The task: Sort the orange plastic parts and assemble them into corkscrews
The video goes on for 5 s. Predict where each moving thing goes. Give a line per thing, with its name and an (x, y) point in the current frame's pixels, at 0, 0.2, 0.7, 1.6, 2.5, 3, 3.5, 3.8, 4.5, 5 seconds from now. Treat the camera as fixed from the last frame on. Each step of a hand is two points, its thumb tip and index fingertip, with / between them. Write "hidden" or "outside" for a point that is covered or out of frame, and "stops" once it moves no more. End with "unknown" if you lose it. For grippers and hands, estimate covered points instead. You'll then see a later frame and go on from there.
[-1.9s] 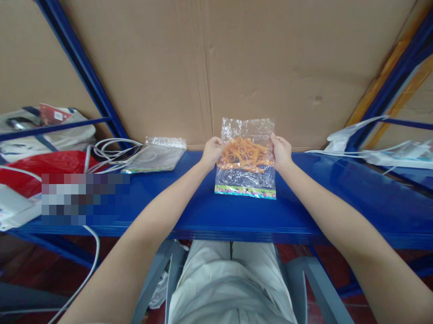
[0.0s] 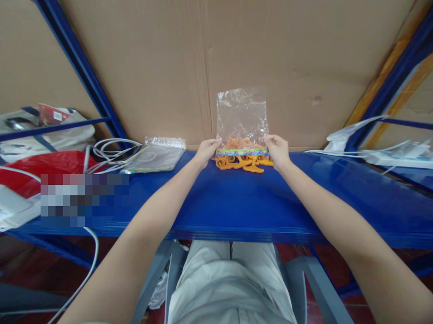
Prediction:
clear plastic bag: (242, 122) (242, 117) (245, 119) hidden (157, 153) stops
orange T-handle corkscrew: hidden hidden hidden hidden hidden hidden (207, 152) (205, 151) (207, 136) (236, 136)
orange corkscrew sheath: hidden hidden hidden hidden hidden hidden hidden (215, 150) (220, 139) (262, 144)
left hand: (223, 134)/(221, 145) (220, 136)/(220, 143) (244, 160)/(252, 140) unknown
right hand: (259, 135)/(262, 140) (260, 134)/(261, 138) (260, 132)/(261, 135) (244, 166)/(239, 157) (243, 168)/(241, 162) (247, 167)/(243, 161) (249, 166)/(243, 162) (249, 166)/(242, 163) (248, 164)/(242, 160) (252, 143)/(254, 130)

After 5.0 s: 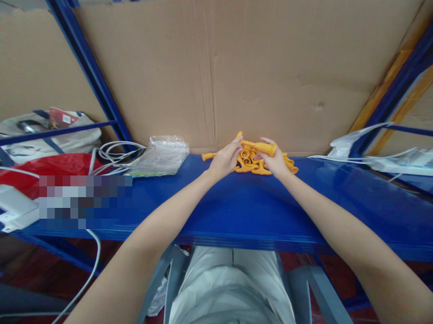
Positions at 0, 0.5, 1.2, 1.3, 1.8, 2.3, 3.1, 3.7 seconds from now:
orange T-handle corkscrew: (239, 140) (236, 146) (236, 149) (235, 149) (229, 151) (229, 152) (206, 152) (193, 152)
orange corkscrew sheath: (265, 148) (258, 148) (255, 148) (251, 150) (247, 152) (248, 151) (270, 144) (306, 159)
left hand: (239, 148)/(245, 144) (231, 154)/(239, 146) (236, 159)/(237, 157) (234, 158)/(234, 157) (228, 155)/(230, 154) (228, 155)/(230, 154) (203, 155)/(211, 151) (191, 158)/(197, 156)
right hand: (255, 148)/(257, 134) (249, 149)/(249, 146) (249, 149)/(253, 149) (250, 147)/(254, 149) (248, 154)/(249, 149) (256, 157)/(248, 152) (273, 150)/(267, 139) (299, 161)/(302, 163)

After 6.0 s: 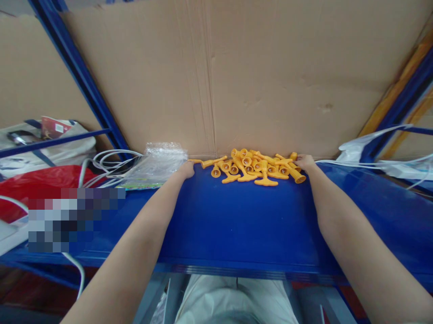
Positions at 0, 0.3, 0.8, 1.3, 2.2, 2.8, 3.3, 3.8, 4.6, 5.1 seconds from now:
orange T-handle corkscrew: hidden hidden hidden hidden (234, 142) (227, 152) (233, 160) (229, 164) (202, 147) (192, 152)
orange corkscrew sheath: hidden hidden hidden hidden (257, 156) (248, 157) (246, 158) (245, 163) (308, 153) (305, 158)
left hand: (189, 171)/(196, 165) (190, 169)/(197, 163) (193, 157)/(198, 149) (212, 152)/(220, 143) (240, 160)/(246, 149) (238, 161)/(237, 160) (246, 159)/(237, 168) (239, 167)/(233, 169) (205, 148)/(203, 149) (191, 158)/(196, 157)

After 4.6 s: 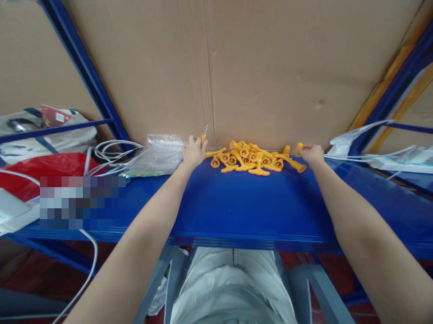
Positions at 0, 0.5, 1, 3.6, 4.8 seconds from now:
orange T-handle corkscrew: (202, 140) (192, 144) (193, 147) hidden (201, 153)
orange corkscrew sheath: (302, 147) (298, 152) (294, 152) stops
left hand: (205, 140)/(203, 141) (191, 150)/(196, 149) (193, 152)/(196, 150) (218, 141)/(221, 141) (241, 162)/(238, 163)
right hand: (295, 148)/(298, 147) (293, 155)/(296, 155) (296, 154)/(294, 154) (284, 159)/(288, 159) (247, 161)/(245, 160)

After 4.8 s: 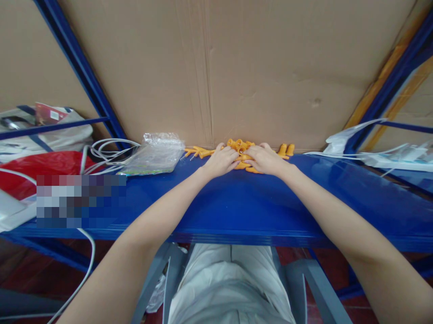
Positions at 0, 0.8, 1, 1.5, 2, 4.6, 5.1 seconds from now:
orange T-handle corkscrew: (235, 157) (233, 157) (232, 157) (227, 159) (220, 145) (199, 147) (198, 147)
orange corkscrew sheath: (246, 157) (245, 152) (245, 151) (245, 151) (281, 139) (290, 147) (290, 148)
left hand: (238, 160)/(235, 161) (244, 157)/(232, 163) (245, 154)/(233, 163) (243, 151)/(236, 159) (227, 145)/(224, 151) (202, 155)/(204, 148) (201, 155)/(202, 149)
right hand: (244, 159)/(243, 158) (246, 154)/(242, 155) (246, 152)/(241, 153) (250, 150)/(241, 149) (277, 141)/(277, 137) (281, 153)/(278, 154) unknown

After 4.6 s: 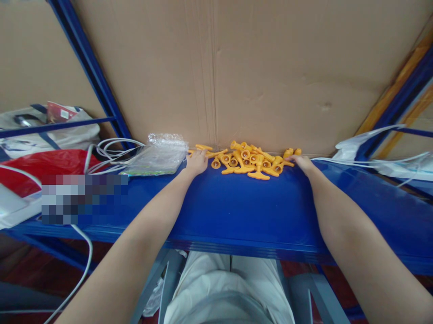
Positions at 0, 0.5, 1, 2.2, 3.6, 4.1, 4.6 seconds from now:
left hand: (206, 157)/(208, 150) (205, 157)/(206, 151) (203, 161)/(203, 153) (200, 159)/(202, 156) (245, 163)/(254, 161) (232, 158)/(239, 155) (231, 156)/(237, 156)

